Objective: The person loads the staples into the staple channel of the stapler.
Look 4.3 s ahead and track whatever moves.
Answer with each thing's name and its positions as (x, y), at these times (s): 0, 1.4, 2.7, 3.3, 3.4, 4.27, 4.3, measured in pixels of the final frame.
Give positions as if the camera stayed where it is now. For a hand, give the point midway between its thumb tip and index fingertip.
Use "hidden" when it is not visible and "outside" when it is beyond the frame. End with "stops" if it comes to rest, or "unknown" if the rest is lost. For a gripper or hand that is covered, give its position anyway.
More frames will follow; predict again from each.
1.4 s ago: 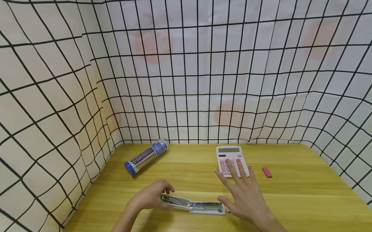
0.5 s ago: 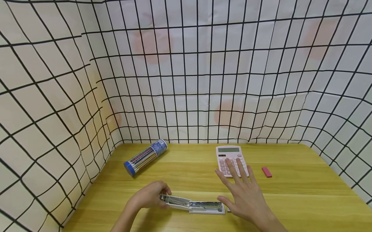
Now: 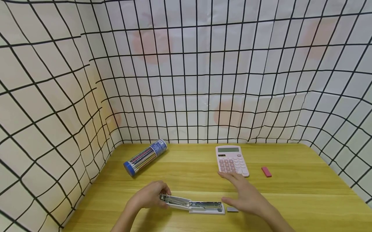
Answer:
right hand: (222, 185) (234, 209) (235, 210) (235, 209) (235, 209) (234, 205) (233, 204)

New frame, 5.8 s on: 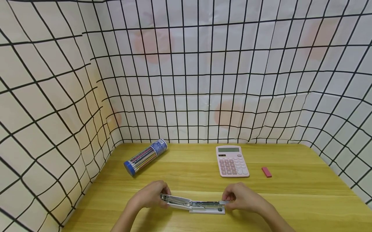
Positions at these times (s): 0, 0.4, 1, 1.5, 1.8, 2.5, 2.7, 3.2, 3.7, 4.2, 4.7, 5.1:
silver strip of staples: (224, 203) (223, 202) (218, 203) stops
right hand: (226, 204) (225, 203) (220, 203) (218, 204) (218, 204) (219, 206) stops

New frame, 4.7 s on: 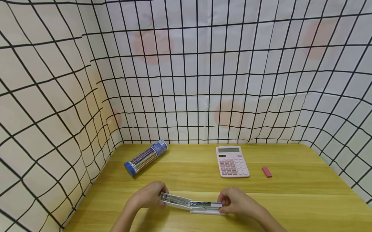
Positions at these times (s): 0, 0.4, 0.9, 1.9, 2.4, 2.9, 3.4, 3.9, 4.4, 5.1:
white stapler: (193, 206) (193, 205) (194, 206) (195, 206) (196, 205) (198, 205) (199, 205) (201, 205) (203, 203) (205, 204)
left hand: (169, 201) (170, 200) (173, 198) (179, 195) (182, 194) (187, 193) (191, 191) (195, 191) (201, 192) (208, 197)

